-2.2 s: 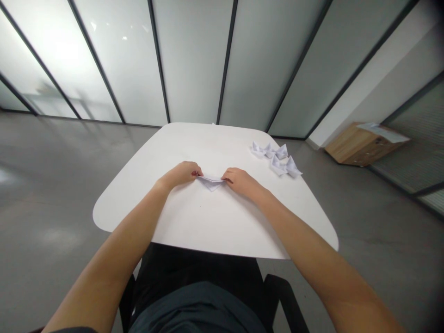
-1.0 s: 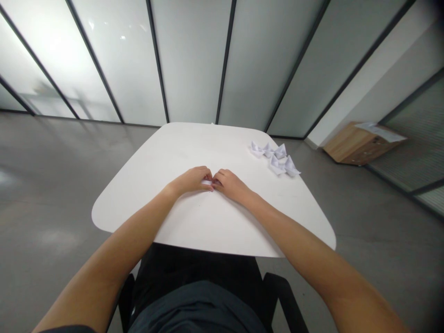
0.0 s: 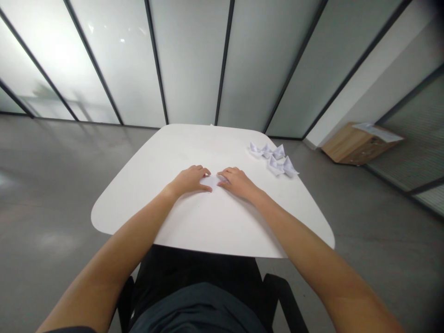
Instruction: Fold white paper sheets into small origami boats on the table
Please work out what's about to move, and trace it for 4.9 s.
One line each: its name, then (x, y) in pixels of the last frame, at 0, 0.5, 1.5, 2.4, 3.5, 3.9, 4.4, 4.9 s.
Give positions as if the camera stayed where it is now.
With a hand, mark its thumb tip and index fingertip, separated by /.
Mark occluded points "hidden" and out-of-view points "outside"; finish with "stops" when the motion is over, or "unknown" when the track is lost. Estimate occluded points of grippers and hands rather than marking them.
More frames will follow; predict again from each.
folded white paper boat: (213, 181) (212, 182) (215, 169) (215, 172) (210, 173) (213, 173) stops
left hand: (211, 190)/(210, 176) (209, 179)/(208, 177) (215, 177)/(214, 164) (213, 177)/(214, 165) (207, 173)/(208, 170) (207, 172)/(211, 162) (210, 166)/(213, 165) (213, 174)/(213, 163)
right hand: (218, 184)/(217, 177) (219, 177)/(218, 174) (216, 172)/(213, 166) (219, 173)/(215, 164) (215, 175)/(209, 168) (222, 172)/(213, 167) (227, 172)/(217, 167) (221, 169)/(218, 165)

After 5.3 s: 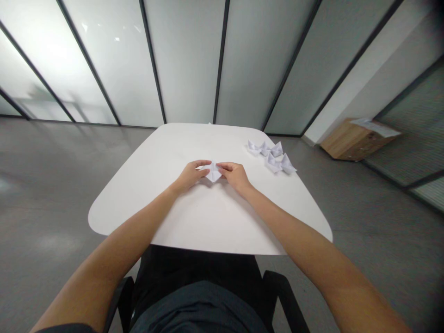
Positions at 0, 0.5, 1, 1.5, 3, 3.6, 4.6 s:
folded white paper boat: (214, 173) (210, 180) (210, 181) (209, 179) (210, 182) (211, 180) (211, 171)
left hand: (211, 171)/(211, 163) (204, 175)/(209, 171) (205, 177)/(208, 176) (205, 186)/(205, 177) (206, 176)/(209, 177) (204, 182)/(206, 176) (203, 170)/(206, 169)
right hand: (218, 170)/(215, 165) (217, 176)/(211, 174) (217, 177)/(213, 179) (214, 185)/(212, 180) (220, 177)/(210, 177) (218, 185)/(211, 177) (219, 170)/(216, 171)

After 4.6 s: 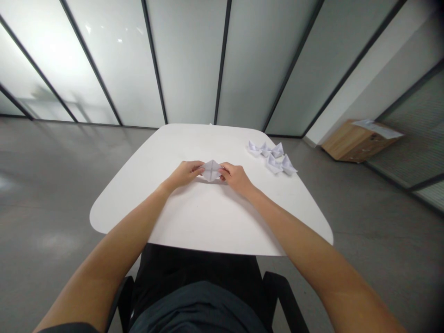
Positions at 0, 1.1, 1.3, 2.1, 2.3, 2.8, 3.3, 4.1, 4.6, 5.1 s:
folded white paper boat: (212, 171) (210, 178) (210, 178) (210, 182) stops
left hand: (204, 170)/(207, 169) (200, 176)/(204, 174) (199, 176)/(203, 175) (202, 182)/(204, 181) (202, 182)/(204, 182) (203, 182)/(208, 184) (208, 187)/(207, 186) unknown

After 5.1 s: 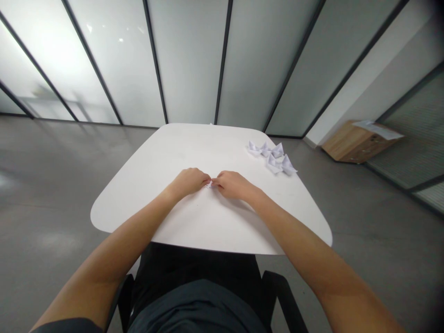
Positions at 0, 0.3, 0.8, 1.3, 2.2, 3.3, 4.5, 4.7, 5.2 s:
folded white paper boat: (210, 184) (211, 183) (211, 183) (212, 177) (213, 171) (212, 170) (213, 169) (213, 169) (215, 176)
left hand: (209, 182)/(209, 183) (209, 185)/(207, 183) (208, 185)/(209, 180) (209, 173)/(212, 173) (214, 177)/(213, 168) (207, 164)/(213, 162) (217, 176)/(213, 169) (217, 176)/(214, 170) (219, 181)/(216, 172)
right hand: (219, 185)/(213, 187) (219, 186)/(212, 185) (216, 185)/(213, 180) (217, 173)/(215, 174) (217, 168)/(216, 167) (217, 170)/(212, 165) (214, 170)/(218, 172) (214, 170)/(219, 173) (216, 170)/(222, 178)

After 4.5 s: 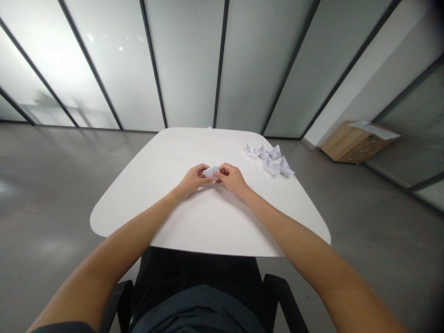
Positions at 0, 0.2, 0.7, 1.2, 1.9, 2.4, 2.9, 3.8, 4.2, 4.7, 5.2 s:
folded white paper boat: (212, 172) (212, 172) (214, 179) (214, 182) (213, 176) (211, 172) (211, 178) (211, 178) (210, 175) (212, 174) (210, 171)
left hand: (215, 179)/(212, 172) (215, 179)/(212, 173) (217, 184)/(214, 175) (215, 177)/(207, 186) (216, 183)/(210, 184) (215, 177)/(211, 178) (212, 173)/(211, 175) (210, 172)/(209, 174) (205, 167)/(203, 167) (206, 172)/(205, 171) (210, 178)/(200, 169)
right hand: (212, 173)/(216, 174) (212, 173)/(217, 176) (214, 173)/(220, 181) (215, 173)/(222, 181) (216, 170)/(221, 181) (214, 172)/(219, 182) (211, 175)/(211, 176) (214, 174)/(213, 174) (218, 172)/(219, 172) (221, 170)/(223, 169) (214, 177)/(219, 168)

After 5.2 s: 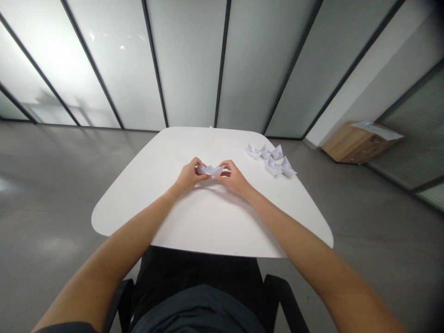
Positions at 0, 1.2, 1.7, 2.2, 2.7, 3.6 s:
folded white paper boat: (212, 171) (212, 172) (214, 167) (259, 164) stops
left hand: (211, 178)/(201, 169) (210, 174)/(205, 165) (200, 170)/(200, 162) (199, 172)/(201, 170) (200, 174)/(202, 174) (211, 188)/(210, 170)
right hand: (215, 177)/(220, 168) (216, 177)/(218, 170) (228, 172)/(225, 171) (267, 167)/(266, 168) (262, 160)/(262, 159) (214, 190)/(216, 172)

